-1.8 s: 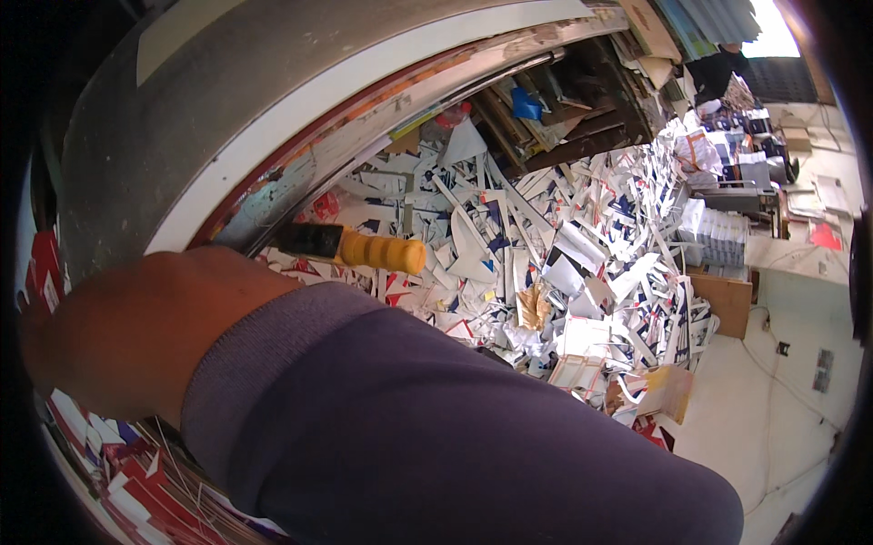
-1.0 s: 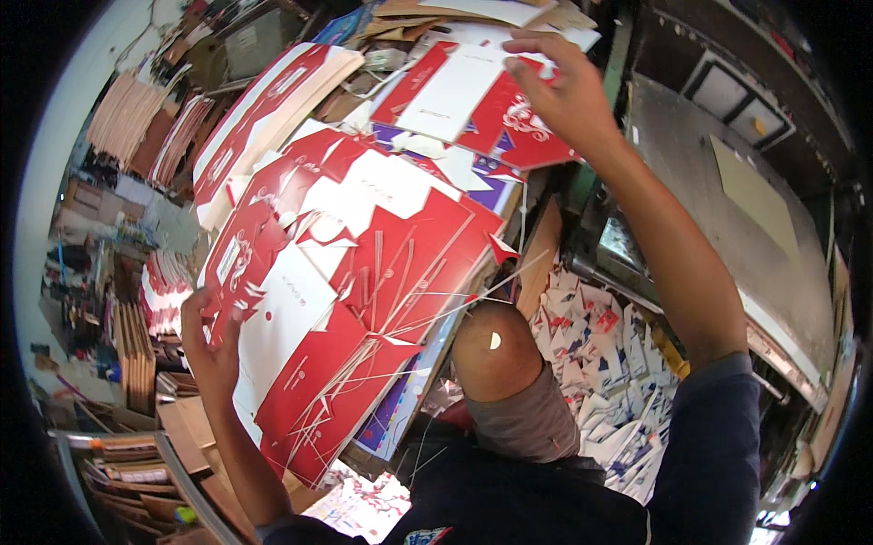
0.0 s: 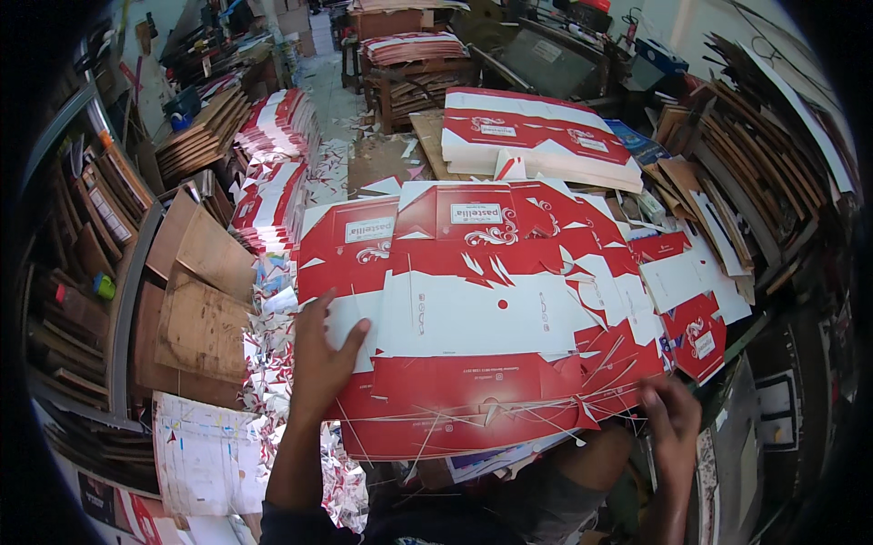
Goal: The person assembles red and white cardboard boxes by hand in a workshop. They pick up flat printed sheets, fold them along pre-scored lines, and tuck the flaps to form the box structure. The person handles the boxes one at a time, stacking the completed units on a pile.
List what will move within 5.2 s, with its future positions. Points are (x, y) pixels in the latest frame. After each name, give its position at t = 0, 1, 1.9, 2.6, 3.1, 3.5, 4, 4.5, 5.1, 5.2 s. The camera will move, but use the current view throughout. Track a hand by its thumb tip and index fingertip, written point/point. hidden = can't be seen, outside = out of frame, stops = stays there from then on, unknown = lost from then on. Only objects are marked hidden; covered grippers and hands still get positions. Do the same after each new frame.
stack of red and white box blanks: (477, 302) (482, 304) (489, 184) (480, 194) (507, 196) (515, 214) (512, 207) (518, 195) (517, 188) (516, 181)
left hand: (367, 327)/(334, 295) (409, 299)/(379, 275) (377, 281)/(333, 217) (408, 278)/(374, 221) (412, 262)/(361, 188) (359, 29)/(372, 38) outside/(378, 28) outside/(405, 36) (242, 97)/(295, 165) (206, 165)/(279, 199)
right hand: (646, 390)/(642, 383) (570, 291)/(575, 280) (630, 284)/(681, 211) (614, 268)/(658, 204) (690, 223)/(729, 156) (665, 190)/(682, 162) (665, 180)/(679, 169) (658, 188)/(681, 178) (657, 173)/(676, 172) (663, 170)/(682, 172)

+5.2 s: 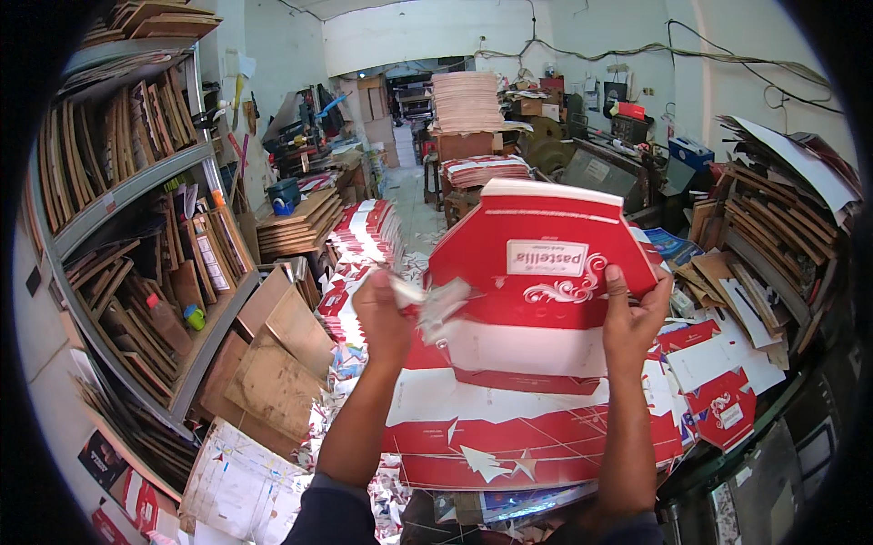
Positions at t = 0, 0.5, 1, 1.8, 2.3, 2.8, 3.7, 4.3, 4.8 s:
stack of red and white box blanks: (537, 289) (528, 294) (533, 289) (532, 292) (528, 300) (527, 298) (525, 292) (518, 292) (517, 295)
left hand: (363, 261)/(398, 290) (364, 282)/(389, 296) (475, 348)/(411, 290) (451, 330)/(430, 344) (441, 343)/(429, 344) (480, 324)/(455, 295) (459, 315)/(447, 292) (454, 338)/(435, 307) (457, 323)/(437, 298)
right hand: (619, 268)/(641, 266) (612, 269)/(636, 263) (613, 266)/(636, 261) (612, 267)/(635, 260) (610, 268)/(631, 259) (618, 269)/(632, 250) (595, 329)/(599, 330) (586, 316)/(596, 301) (584, 325)/(584, 298)

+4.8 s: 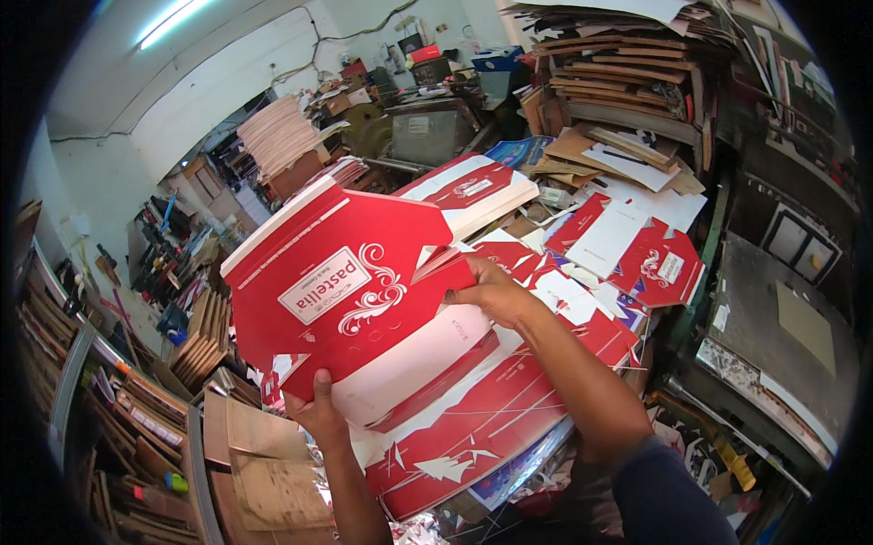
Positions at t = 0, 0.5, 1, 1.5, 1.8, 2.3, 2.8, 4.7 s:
stack of red and white box blanks: (357, 311) (363, 316) (365, 310) (345, 289) (362, 309) (354, 313) (356, 309) (368, 312)
left hand: (321, 371)/(297, 356) (311, 364)/(285, 345) (309, 367)/(290, 345) (309, 366)/(289, 346) (311, 370)/(290, 348) (310, 372)/(291, 350) (313, 368)/(288, 347) (358, 391)/(357, 393)
right hand: (440, 296)/(428, 268) (460, 269)/(436, 263) (464, 248)/(457, 249) (443, 264)/(435, 235) (450, 237)/(439, 245) (469, 243)/(446, 261) (554, 208)/(548, 199) (432, 311)/(434, 291)

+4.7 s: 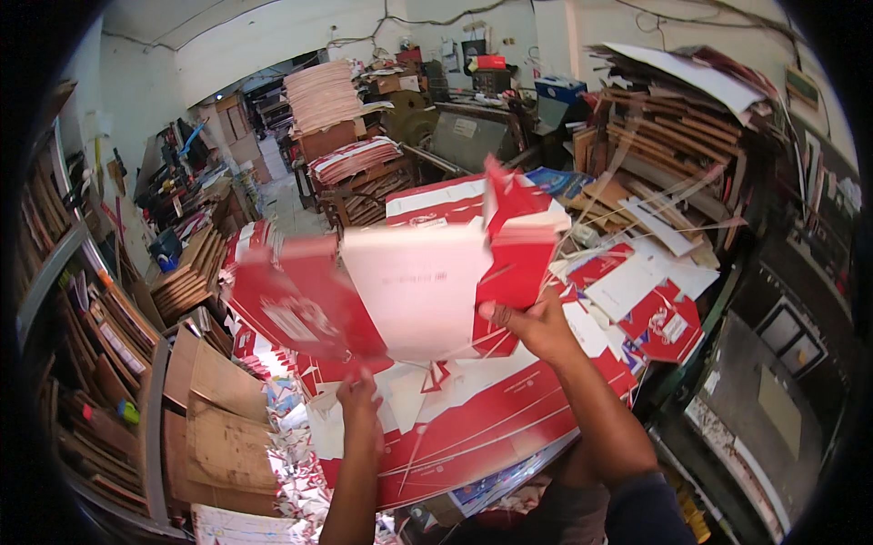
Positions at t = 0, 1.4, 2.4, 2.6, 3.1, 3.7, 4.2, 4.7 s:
stack of red and white box blanks: (402, 293) (396, 319) (388, 330) (387, 327) (404, 321) (421, 315) (427, 317) (437, 315)
left hand: (364, 371)/(357, 372) (477, 285)/(458, 264) (480, 308)/(462, 292) (478, 307)/(462, 297) (462, 272)/(448, 258) (453, 247)/(438, 234) (448, 255)/(442, 238) (485, 273)/(474, 242)
right hand: (482, 309)/(483, 291) (547, 221)/(503, 254) (480, 294)/(475, 289) (493, 254)/(484, 269) (620, 242)/(610, 271) (401, 544)/(389, 525) (486, 292)/(515, 254) (494, 297)/(482, 287)

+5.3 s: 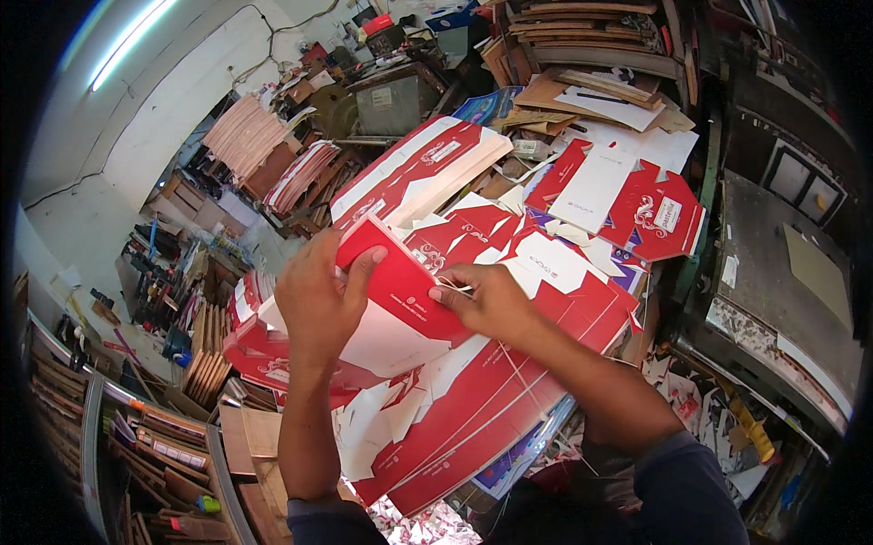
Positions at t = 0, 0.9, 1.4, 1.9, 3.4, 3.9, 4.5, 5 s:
stack of red and white box blanks: (362, 324) (381, 335) (304, 309) (286, 317) (293, 314) (281, 313) (286, 333) (292, 339)
left hand: (380, 252)/(347, 252) (373, 299)/(348, 284) (187, 247)/(190, 250) (207, 343)/(211, 331) (238, 340)/(232, 324) (225, 344)/(201, 341) (252, 244)/(219, 251) (253, 265)/(207, 290)
right hand: (432, 298)/(436, 290) (439, 319)/(433, 318) (437, 289)/(434, 246) (371, 278)/(373, 256) (160, 368)/(144, 320) (299, 236)/(308, 203) (306, 195)/(305, 201) (285, 237)/(301, 243)

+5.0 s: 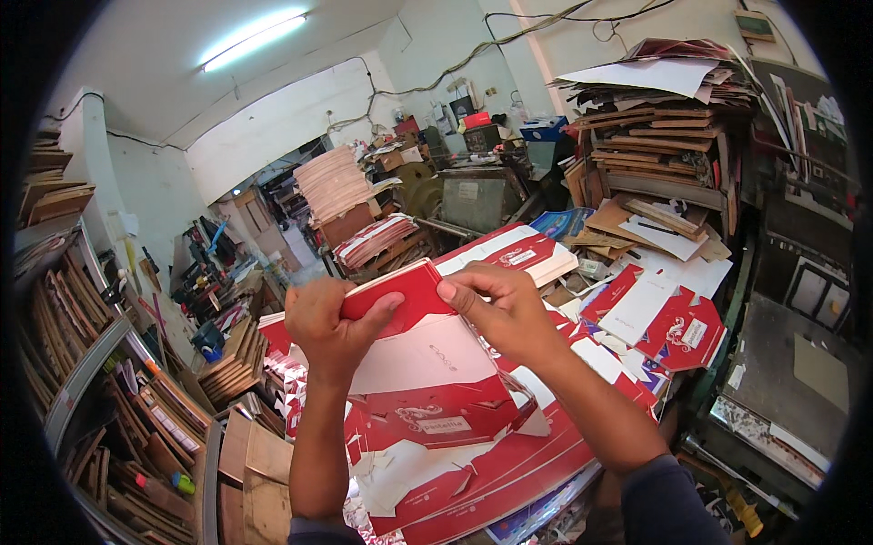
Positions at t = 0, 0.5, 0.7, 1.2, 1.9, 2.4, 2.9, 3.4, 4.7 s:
stack of red and white box blanks: (416, 361) (419, 357) (414, 357) (412, 357) (350, 314) (414, 344) (434, 345) (404, 337) (450, 362)
left hand: (401, 300)/(352, 304) (414, 294)/(362, 301) (403, 283)/(356, 293) (384, 276)/(348, 290) (304, 227)/(271, 256) (423, 279)/(372, 271) (443, 304)/(386, 298) (350, 346)/(324, 331) (470, 323)/(437, 311)
right hand: (444, 290)/(443, 298) (456, 319)/(454, 288) (471, 379)/(468, 355) (509, 375)/(503, 379) (418, 542)/(391, 506) (481, 362)/(481, 339) (475, 353)/(483, 332) (479, 358)/(482, 335) (512, 343)/(518, 323)

